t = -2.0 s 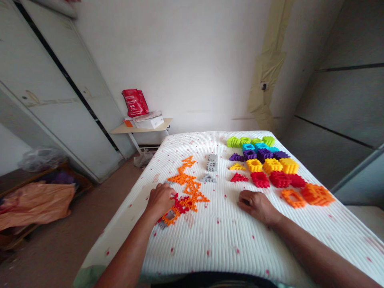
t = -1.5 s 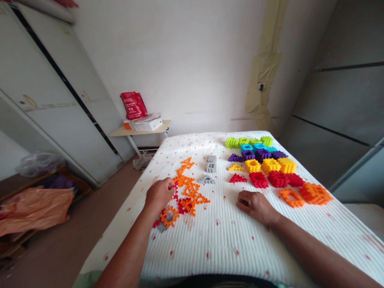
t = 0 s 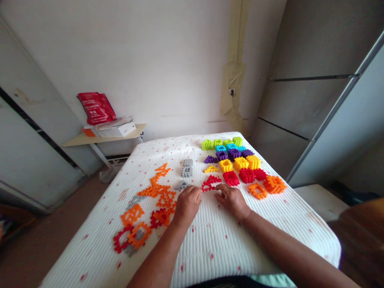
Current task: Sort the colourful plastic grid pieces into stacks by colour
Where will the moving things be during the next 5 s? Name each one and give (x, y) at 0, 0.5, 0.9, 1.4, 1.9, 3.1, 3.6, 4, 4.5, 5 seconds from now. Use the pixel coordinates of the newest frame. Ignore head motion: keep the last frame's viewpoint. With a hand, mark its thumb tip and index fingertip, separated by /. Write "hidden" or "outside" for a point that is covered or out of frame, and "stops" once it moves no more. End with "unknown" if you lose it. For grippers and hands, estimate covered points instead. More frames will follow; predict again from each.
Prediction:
red triangular grid piece: (207, 187) (213, 179) stops
red square grid piece: (160, 218) (160, 218) (160, 218) (160, 218) (160, 218) (160, 218) (157, 220) (150, 211) (147, 205) (183, 196)
left hand: (199, 192)/(203, 197) (206, 181)/(208, 186) (206, 182)/(208, 186) (206, 182)/(208, 185) (205, 182)/(209, 183) (192, 192)/(198, 191) (151, 228)/(161, 211) (143, 218)/(153, 201) (139, 210)/(147, 197) (174, 202)/(177, 198)
right hand: (218, 194)/(217, 195) (225, 199)/(225, 203) (224, 198)/(224, 203) (224, 198)/(224, 203) (224, 198)/(224, 202) (223, 198)/(225, 203) (222, 198)/(223, 203) (221, 199)/(223, 203) (222, 198)/(223, 203) (218, 200)/(218, 204)

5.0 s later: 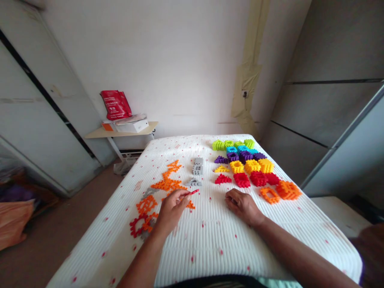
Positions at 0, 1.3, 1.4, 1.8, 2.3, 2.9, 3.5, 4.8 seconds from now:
red square grid piece: (193, 192) (232, 205) (232, 205) (232, 204) hidden hidden hidden (273, 176)
left hand: (188, 196)/(190, 193) (216, 200)/(216, 197) stops
right hand: (229, 200)/(229, 203) (238, 213)/(232, 200) (241, 210)/(237, 198) (231, 213)/(237, 207) (259, 177)/(264, 175) (258, 177)/(264, 178) (277, 171)/(276, 171) (290, 192)/(286, 178)

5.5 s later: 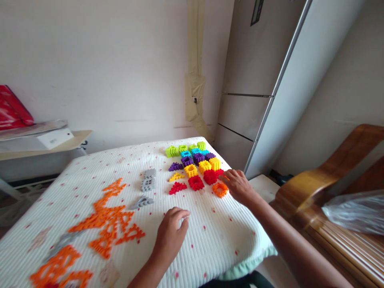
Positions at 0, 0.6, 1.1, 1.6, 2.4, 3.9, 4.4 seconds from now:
orange square frame piece: (220, 190) (220, 190) (220, 190) (222, 188) hidden (227, 187) (227, 187)
left hand: (186, 218)/(190, 216) (212, 206)/(215, 199) (214, 203)/(215, 197) (217, 204)/(219, 193) unknown
right hand: (228, 183)/(218, 179) (229, 185)/(218, 182) (239, 173)/(236, 170) (234, 174)/(231, 174) (232, 176)/(230, 173) (237, 175)/(231, 175) (239, 174)/(232, 177)

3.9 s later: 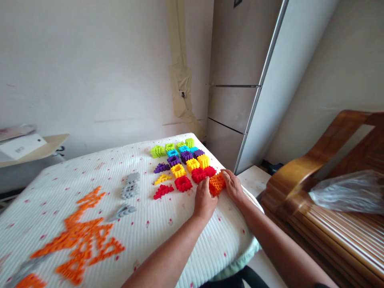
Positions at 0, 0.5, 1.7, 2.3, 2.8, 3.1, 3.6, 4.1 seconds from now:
orange square frame piece: (215, 186) (215, 186) (210, 194) (209, 193) (207, 194) (207, 195) (205, 197) (203, 198)
orange square lattice piece: (217, 182) (218, 182) (210, 192) (210, 191) (208, 192) (207, 192) (206, 195) (206, 195)
left hand: (214, 194)/(209, 177) (217, 195)/(208, 175) (210, 199)/(207, 185) (212, 198)/(205, 184) (208, 199)/(204, 188) (206, 199)/(203, 186) (204, 204)/(200, 187) (201, 205)/(199, 190)
right hand: (225, 172)/(219, 172) (226, 171)/(221, 173) (226, 171)/(221, 174) (226, 171)/(221, 174) (226, 171)/(221, 172) (226, 171)/(220, 172) (224, 182)/(221, 178) (214, 201)/(208, 196)

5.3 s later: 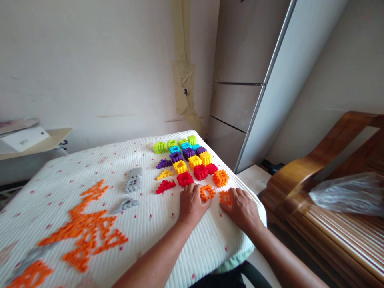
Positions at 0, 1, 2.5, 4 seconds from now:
orange square lattice piece: (226, 198) (221, 176) (218, 179) (218, 179)
left hand: (209, 198)/(203, 188) (206, 201)/(201, 191) (193, 242)/(195, 230) outside
right hand: (225, 202)/(230, 199) (222, 179)/(225, 175) (231, 181)/(230, 169) (96, 272)/(109, 270)

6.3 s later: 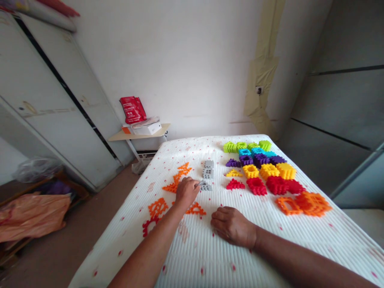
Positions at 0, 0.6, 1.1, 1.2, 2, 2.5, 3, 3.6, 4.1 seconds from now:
orange triangular grid piece: (180, 206) (180, 206) (180, 206) (180, 206) (175, 206) (176, 209) (236, 202) stops
left hand: (199, 186)/(199, 184) (200, 187)/(200, 185) (181, 184)/(183, 180) (167, 186)/(171, 183) (133, 204)/(136, 200) (135, 204)/(137, 203) (136, 204)/(138, 202) stops
right hand: (213, 227)/(218, 231) (213, 228)/(218, 231) (213, 227)/(217, 231) (213, 227)/(217, 231) (175, 217)/(179, 211) (183, 213)/(183, 210) (243, 205)/(241, 207) (226, 209)/(224, 208) (198, 214)/(197, 213)

